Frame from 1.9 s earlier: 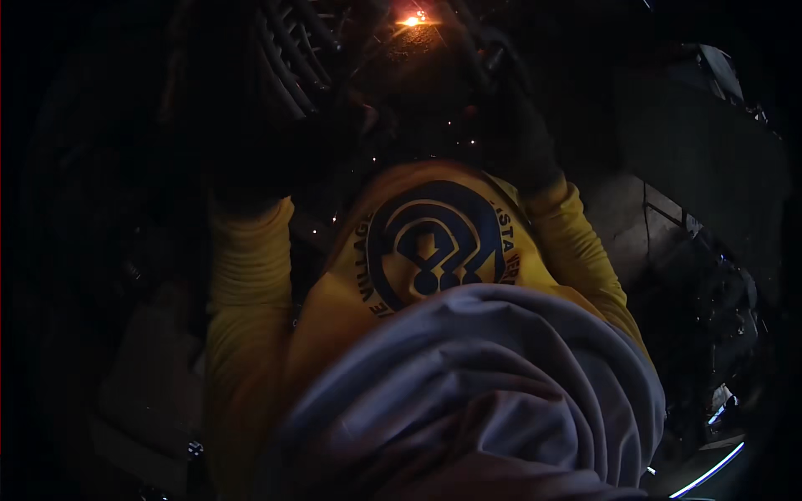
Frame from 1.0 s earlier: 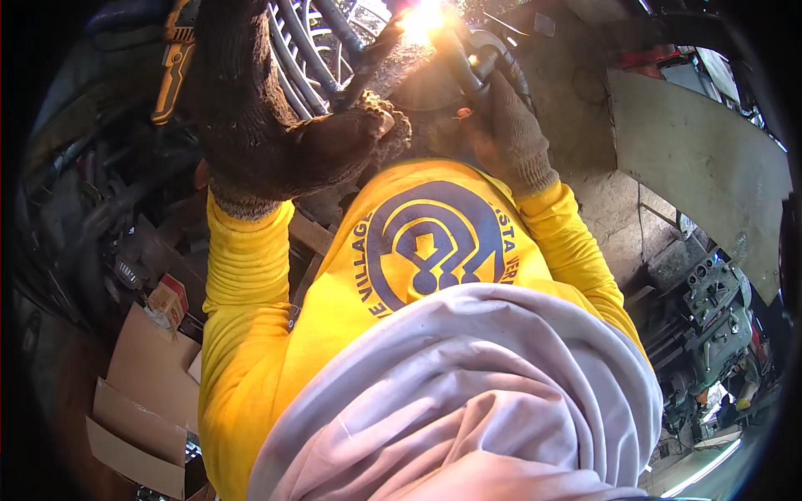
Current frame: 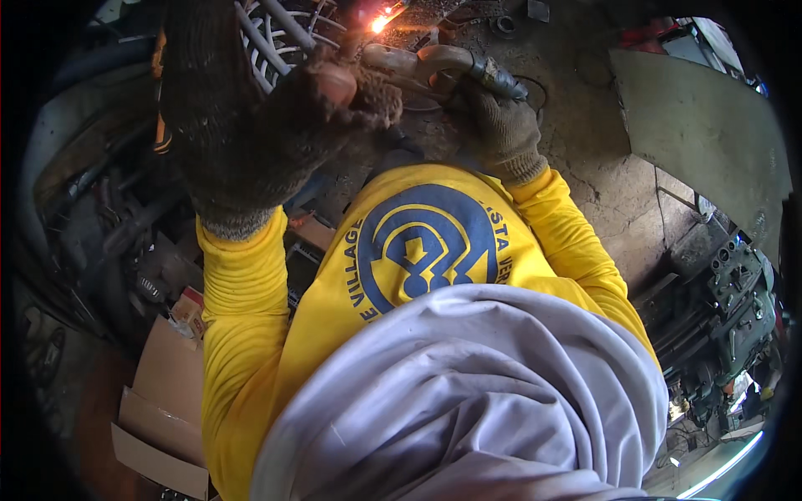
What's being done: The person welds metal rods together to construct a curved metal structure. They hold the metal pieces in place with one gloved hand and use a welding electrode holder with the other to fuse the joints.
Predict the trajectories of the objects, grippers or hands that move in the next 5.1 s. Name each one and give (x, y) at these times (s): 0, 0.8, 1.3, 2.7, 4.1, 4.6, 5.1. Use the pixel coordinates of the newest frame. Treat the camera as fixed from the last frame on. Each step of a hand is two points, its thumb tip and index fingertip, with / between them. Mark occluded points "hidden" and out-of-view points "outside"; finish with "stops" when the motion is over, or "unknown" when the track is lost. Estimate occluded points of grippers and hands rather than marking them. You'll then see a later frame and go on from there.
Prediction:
welding electrode holder: (420, 65) (412, 61) (503, 32) (628, 58) (643, 74) (650, 90) (644, 72)
left hand: (340, 67)/outside (274, 156)/(157, 12) (219, 92)/(151, 11) (591, 155)/(595, 133) unknown
right hand: (453, 112)/(451, 74) (449, 106)/(448, 81) (485, 104)/(497, 69) (574, 108)/(657, 56) (631, 95)/(647, 87) (636, 101)/(656, 104) (632, 86)/(656, 92)

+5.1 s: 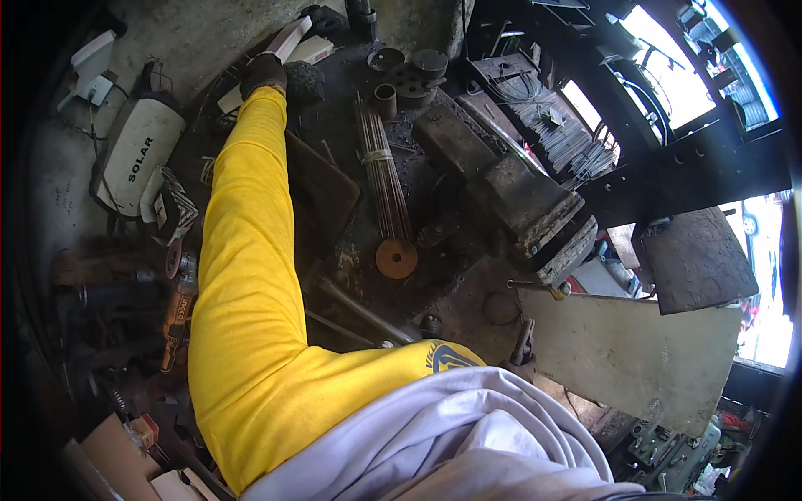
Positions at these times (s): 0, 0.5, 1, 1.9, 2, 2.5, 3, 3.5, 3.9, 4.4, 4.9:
welding electrode holder: (523, 342) (516, 343) (515, 358) (523, 349) (519, 346) (484, 351) (396, 463) (375, 475) (369, 471) (362, 468) (364, 457)
long welding electrode rod: hidden hidden hidden (135, 166) (138, 294) (347, 475) (318, 484) (315, 489) (307, 495) (304, 500) (287, 492)
left hand: (273, 63)/(270, 62) (272, 65)/(267, 59) (280, 63)/(277, 56) (58, 273)/(56, 248) (70, 409)/(65, 365) (302, 462)/(311, 453) (322, 489)/(317, 480) (315, 494)/(311, 485) (306, 498)/(301, 492) stops
right hand: (503, 362)/(534, 353) (497, 365)/(531, 354) (492, 376)/(524, 370) (507, 372)/(532, 347) (503, 372)/(525, 346) (473, 383)/(495, 347) (401, 496)/(388, 454) outside/(372, 463) outside/(369, 463) (381, 497)/(364, 459) (391, 474)/(371, 451)

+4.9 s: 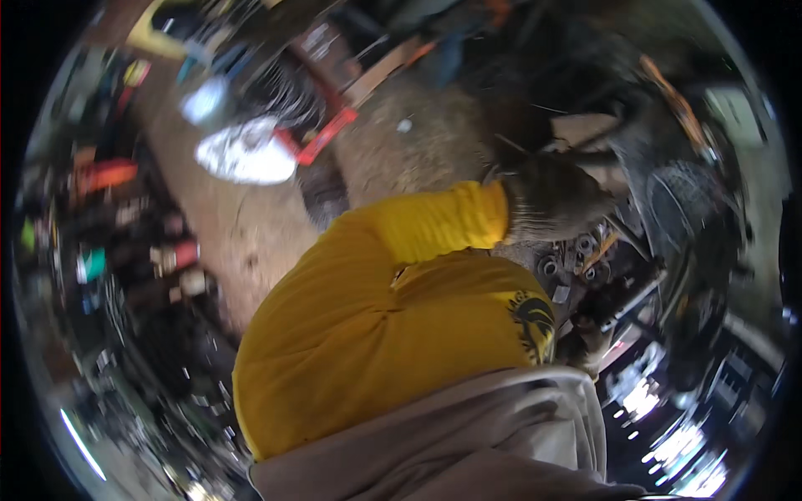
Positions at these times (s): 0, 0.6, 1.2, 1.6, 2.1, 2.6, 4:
welding electrode holder: (623, 294) (597, 216) (633, 329) (625, 403) (602, 390) (576, 383) (578, 358)
long welding electrode rod: (551, 169) (500, 181) (656, 265) (681, 344) (661, 339) (625, 337) (606, 278)
left hand: (588, 215)/(591, 202) (497, 193)/(498, 185) (653, 274)/(663, 269) (718, 216)/(736, 176) (722, 206)/(745, 211) (727, 262)/(748, 275) (728, 197)/(731, 205)
right hand: (576, 319)/(596, 291) (573, 270)/(576, 237) (604, 343)/(602, 316) (613, 401)/(618, 377) (591, 382)/(595, 365) (572, 363)/(570, 358) (563, 332)/(575, 330)

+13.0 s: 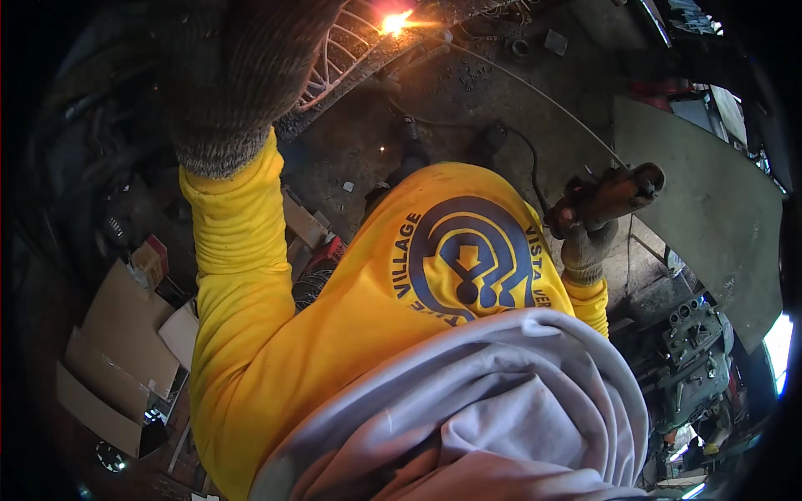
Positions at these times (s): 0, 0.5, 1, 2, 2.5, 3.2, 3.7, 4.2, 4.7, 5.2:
welding electrode holder: (618, 195) (617, 189) (615, 186) (626, 195) (611, 182) (610, 176) (624, 178) (618, 178) (612, 175) (625, 181)
long welding electrode rod: (541, 95) (522, 87) (512, 81) (527, 86) (535, 88) (527, 83) (533, 82) (538, 82) (532, 83) (553, 85)
right hand: (566, 215)/(574, 184) (562, 212)/(570, 182) (561, 213)/(569, 179) (591, 192)/(621, 186) (564, 207)/(568, 176) (556, 197)/(569, 171) (574, 198)/(586, 171) (568, 205)/(574, 172) (561, 197)/(571, 171) (571, 195)/(592, 164)

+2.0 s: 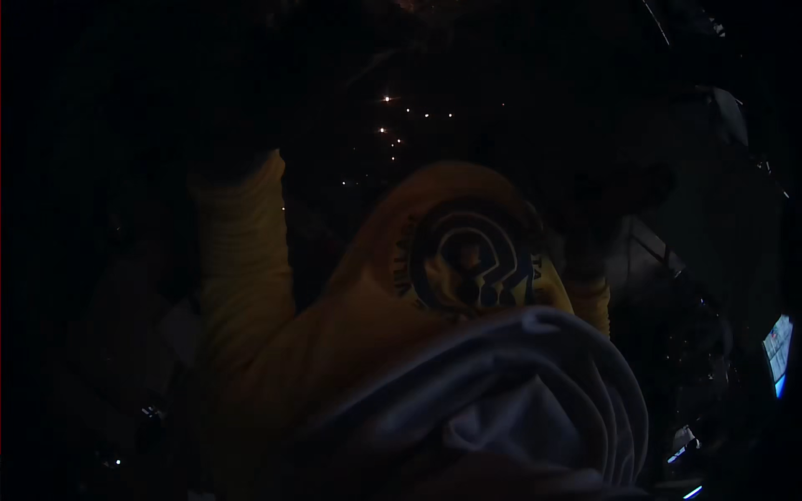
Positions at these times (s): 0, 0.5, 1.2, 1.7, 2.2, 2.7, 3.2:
welding electrode holder: (627, 192) (611, 178) (610, 172) (625, 174) (618, 174) (612, 171) (625, 177)
long welding electrode rod: (526, 80) (533, 83) (526, 78) (532, 77) (537, 77) (531, 78) (552, 80)
left hand: (282, 26)/outside (249, 60)/outside (197, 111)/(195, 5) (186, 117)/(194, 20) (192, 115)/(197, 24) (241, 85)/(208, 7) (267, 55)/outside
right hand: (591, 188)/(622, 182) (564, 203)/(567, 172) (556, 193)/(568, 167) (574, 194)/(586, 167) (568, 201)/(573, 168) (560, 193)/(570, 167) (570, 191)/(592, 159)

